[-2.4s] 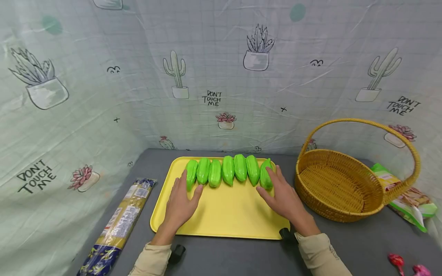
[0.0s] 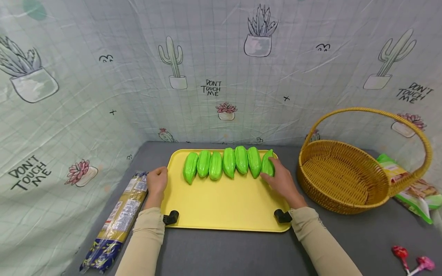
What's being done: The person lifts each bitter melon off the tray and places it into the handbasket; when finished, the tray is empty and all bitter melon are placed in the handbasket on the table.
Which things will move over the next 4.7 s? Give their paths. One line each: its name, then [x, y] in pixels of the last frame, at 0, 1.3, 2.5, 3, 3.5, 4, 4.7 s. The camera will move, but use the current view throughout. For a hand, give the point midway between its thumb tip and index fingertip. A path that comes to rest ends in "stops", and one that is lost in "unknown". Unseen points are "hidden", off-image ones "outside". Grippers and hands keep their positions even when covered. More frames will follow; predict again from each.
green bitter melon: [268, 164] [271, 157] [289, 156] [300, 155] [312, 159] [333, 163] [348, 166]
right hand: [265, 164] [268, 159] [288, 158] [299, 158] [311, 161] [331, 164] [346, 165]

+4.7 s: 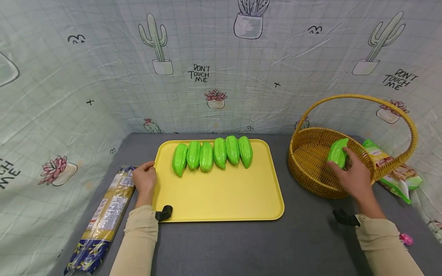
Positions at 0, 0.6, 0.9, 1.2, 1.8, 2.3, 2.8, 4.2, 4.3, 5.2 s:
green bitter melon: [338, 154] [334, 156] [332, 158] [329, 161] [327, 163] stops
right hand: [337, 153] [333, 154] [332, 154] [329, 157] [326, 160] [327, 159] [327, 153] [285, 142] [280, 143] [261, 143]

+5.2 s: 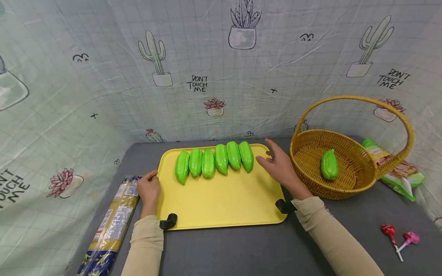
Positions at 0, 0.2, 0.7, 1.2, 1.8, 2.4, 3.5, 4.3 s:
green bitter melon: [247, 156] [247, 156] [247, 156] [247, 156] [246, 156] [246, 155] [248, 154] [249, 147]
right hand: [260, 147] [256, 149] [250, 152] [247, 154] [246, 154] [246, 155] [249, 155] [252, 150]

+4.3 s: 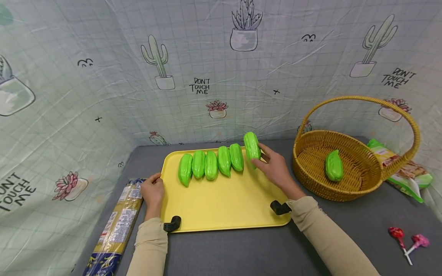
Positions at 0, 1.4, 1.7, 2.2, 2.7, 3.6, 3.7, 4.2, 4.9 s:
green bitter melon: [252, 148] [273, 145] [278, 146] [297, 149] [311, 149] [337, 148] [342, 149] [354, 151] [352, 157]
right hand: [254, 152] [275, 150] [281, 151] [300, 153] [313, 152] [340, 152] [344, 152] [356, 153] [356, 158]

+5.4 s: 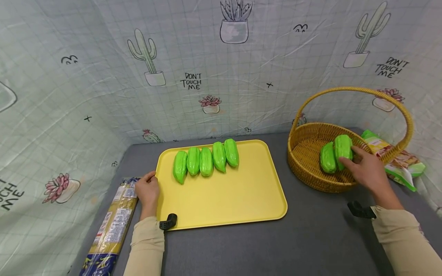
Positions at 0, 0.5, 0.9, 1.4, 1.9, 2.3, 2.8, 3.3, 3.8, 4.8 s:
green bitter melon: [343, 150] [341, 152] [350, 157] [349, 159] stops
right hand: [347, 151] [345, 152] [348, 150] [346, 149] [340, 147] [334, 145] [318, 142] [292, 143] [281, 146] [259, 148]

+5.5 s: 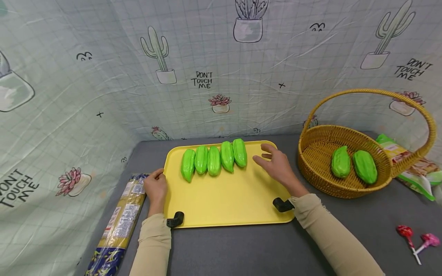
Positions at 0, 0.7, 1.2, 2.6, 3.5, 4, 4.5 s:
green bitter melon: [240, 153] [240, 153] [240, 152] [240, 150] [244, 145] [245, 141] [251, 138]
right hand: [257, 151] [245, 153] [240, 153] [241, 153] [246, 147] [248, 144] [254, 143]

